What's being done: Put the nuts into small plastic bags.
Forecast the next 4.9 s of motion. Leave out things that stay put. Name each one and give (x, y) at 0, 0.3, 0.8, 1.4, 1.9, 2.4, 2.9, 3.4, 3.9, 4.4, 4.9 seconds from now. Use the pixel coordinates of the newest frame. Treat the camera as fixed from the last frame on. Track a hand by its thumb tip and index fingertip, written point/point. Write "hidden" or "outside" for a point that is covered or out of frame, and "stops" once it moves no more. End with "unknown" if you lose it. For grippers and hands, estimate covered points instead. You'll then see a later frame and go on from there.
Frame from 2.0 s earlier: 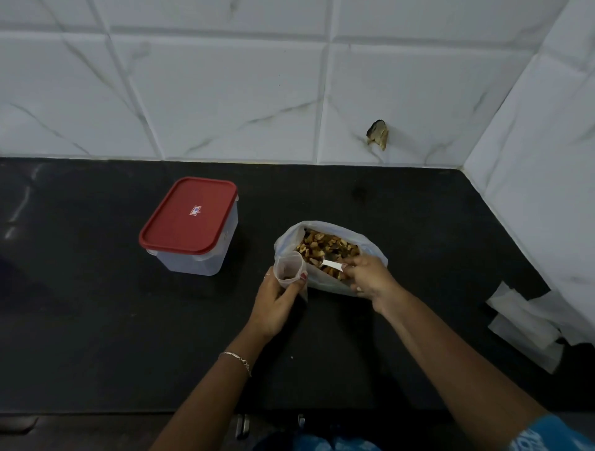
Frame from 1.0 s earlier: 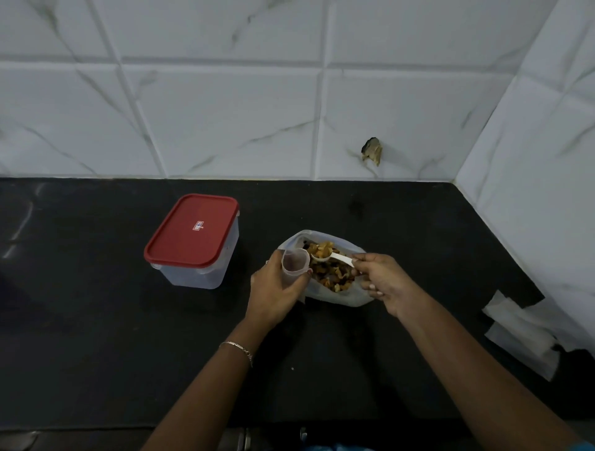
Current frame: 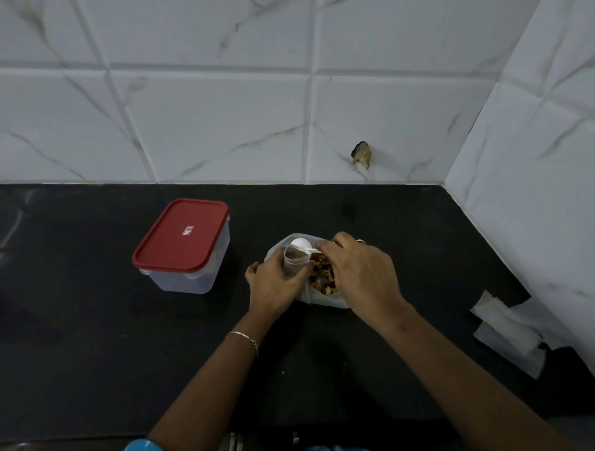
white plastic measuring spoon: (308, 248) (316, 247) (321, 258) (317, 260) (319, 267) (313, 274) (308, 263) (273, 274) (293, 275) (284, 286) (308, 280)
small clear zip bag: (297, 261) (295, 263) (264, 276) (269, 284) (271, 284) (274, 287) (271, 287) (269, 290) (270, 292) (277, 296) (282, 293)
left hand: (309, 259)/(301, 249) (308, 260)/(300, 250) (284, 269)/(272, 258) (286, 299)/(264, 268) (285, 297)/(264, 273) (286, 298)/(268, 273) (287, 295)/(268, 270) (284, 294)/(269, 273) (286, 295)/(270, 276) (296, 296)/(275, 278) (296, 299)/(276, 280)
right hand: (326, 273)/(320, 248) (339, 254)/(329, 239) (338, 261)/(327, 252) (334, 266)/(324, 252) (335, 272)/(323, 264) (329, 278)/(315, 271) (333, 270)/(319, 262) (303, 295)/(284, 272) (321, 276)/(304, 270) (320, 303)/(298, 287) (332, 284)/(320, 274)

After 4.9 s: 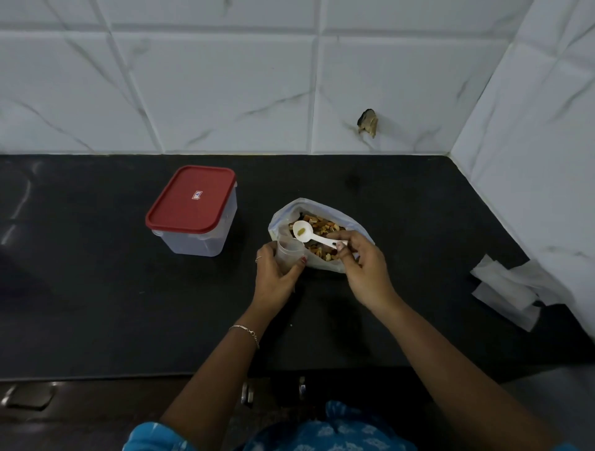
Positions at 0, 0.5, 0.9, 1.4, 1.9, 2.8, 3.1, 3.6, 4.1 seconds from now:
white plastic measuring spoon: (315, 237) (302, 245) (333, 236) (361, 236) (363, 237) (377, 244) stops
small clear zip bag: (289, 254) (290, 257) (294, 254) (304, 252) (302, 260) (296, 249) (293, 243) (289, 242) (297, 241)
left hand: (303, 259)/(284, 242) (306, 258)/(287, 243) (309, 256)/(289, 242) (320, 252)/(298, 237) (314, 260)/(294, 244) (273, 234)/(276, 229) (268, 231)/(271, 225) (271, 225)/(275, 221) (285, 227)/(288, 223)
right hand: (338, 242)/(326, 233) (337, 259)/(320, 247) (355, 247)/(348, 237) (380, 246)/(381, 240) (361, 240)/(362, 224) (315, 241)/(311, 229) (311, 228)/(321, 207) (304, 226)/(303, 227) (301, 228)/(300, 224)

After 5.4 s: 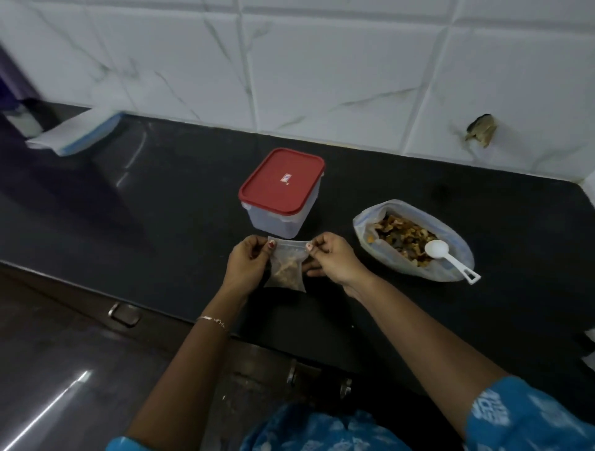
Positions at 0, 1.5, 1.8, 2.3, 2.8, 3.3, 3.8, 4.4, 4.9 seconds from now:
small clear zip bag: hidden outside outside (574, 267) (451, 240) (405, 236) (379, 219) (371, 229) (374, 241)
left hand: (272, 242)/(274, 246) (547, 339)/(561, 327) (558, 331)/(570, 313) (535, 240)/(548, 241) (432, 225)/(441, 235) (386, 224)/(393, 231) (371, 219)/(374, 223) (362, 227)/(359, 228) (367, 222)/(367, 230)
right hand: (308, 245)/(307, 247) outside outside outside/(593, 259) (472, 226)/(459, 225) (427, 212)/(415, 214) (379, 217)/(373, 226) (382, 226)/(379, 230) (390, 238)/(377, 239)

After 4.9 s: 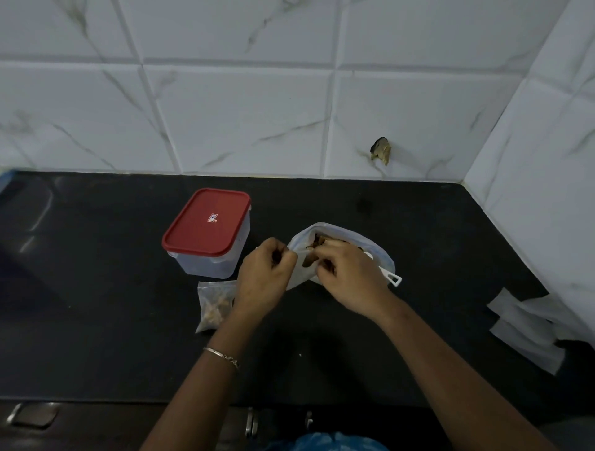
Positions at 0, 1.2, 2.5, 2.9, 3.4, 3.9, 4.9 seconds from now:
white plastic measuring spoon: (390, 276) (371, 263) (343, 245) (340, 242) (336, 254) (332, 267) (336, 257)
small clear zip bag: (301, 267) (318, 276) (304, 268) (303, 268) (300, 272) (303, 271) (305, 274)
left hand: (292, 251)/(292, 258) (331, 294)/(323, 263) (315, 269)/(305, 259) (316, 265)/(305, 257) (307, 265)/(304, 256) (306, 263)/(313, 258) (320, 274)/(304, 260)
right hand: (316, 261)/(304, 264) (351, 261)/(353, 258) (346, 242)/(337, 240) (350, 243)/(340, 234) (353, 247)/(346, 246) (346, 263)/(338, 264) (351, 258)/(345, 261)

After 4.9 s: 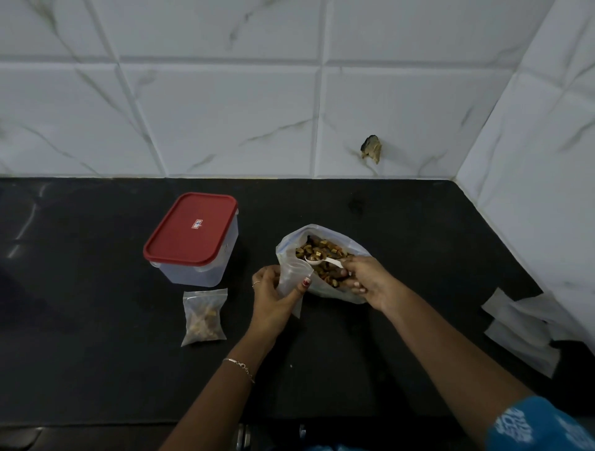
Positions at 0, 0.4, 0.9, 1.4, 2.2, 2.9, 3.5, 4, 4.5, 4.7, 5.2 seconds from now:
white plastic measuring spoon: (327, 260) (343, 250) (345, 233) (317, 229) (337, 259) (352, 255) (342, 274) (342, 278) (341, 268) (347, 259) (352, 238)
small clear zip bag: (294, 282) (302, 270) (315, 246) (307, 240) (306, 263) (293, 276) (301, 292) (310, 296) (301, 291) (306, 277) (326, 247)
left hand: (309, 281)/(293, 266) (322, 278)/(305, 256) (337, 251)/(314, 233) (323, 244)/(307, 230) (326, 275)/(305, 250) (308, 280)/(297, 273) (315, 287)/(306, 278) (326, 295)/(324, 286) (317, 288)/(305, 276) (322, 280)/(312, 266) (346, 249)/(331, 246)
right hand: (342, 262)/(336, 265) (358, 253)/(351, 257) (363, 231)/(351, 236) (340, 235)/(325, 218) (358, 265)/(351, 262) (370, 276)/(360, 256) (357, 279)/(348, 270) (359, 284)/(348, 277) (361, 277)/(351, 273) (368, 268)/(357, 263) (376, 236)/(360, 234)

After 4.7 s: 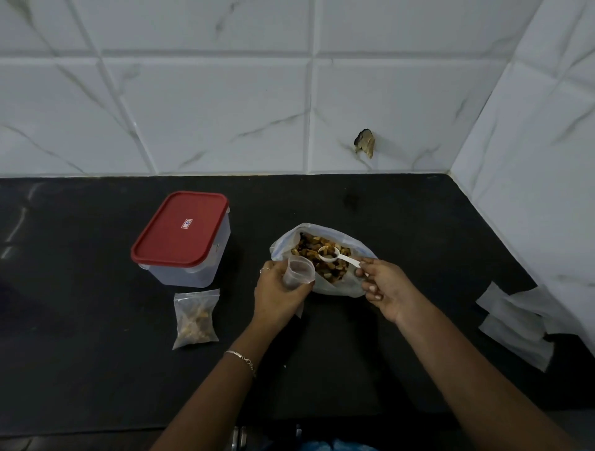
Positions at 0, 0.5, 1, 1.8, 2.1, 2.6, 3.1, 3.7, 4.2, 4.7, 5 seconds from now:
white plastic measuring spoon: (340, 257) (344, 236) (324, 227) (359, 274) (352, 275) hidden hidden hidden hidden hidden hidden
small clear zip bag: (298, 276) (318, 245) (314, 240) (290, 271) (291, 273) (288, 264) (273, 265) (273, 260) (279, 262) stops
left hand: (315, 279)/(305, 265) (338, 247)/(323, 244) (336, 240)/(327, 234) (310, 264)/(297, 254) (313, 270)/(294, 256) (305, 282)/(289, 253) (292, 286)/(277, 258) (268, 262)/(263, 250) (249, 252)/(254, 247) (255, 245)/(262, 233) (256, 245)/(258, 227)
right hand: (362, 266)/(350, 261) (369, 233)/(353, 232) (358, 240)/(340, 225) (376, 270)/(378, 268) (360, 265)/(364, 247) (305, 253)/(300, 254) (291, 250)/(294, 247) (290, 243)/(286, 241) (297, 244)/(293, 240) (305, 244)/(304, 242) (303, 248)/(300, 244)

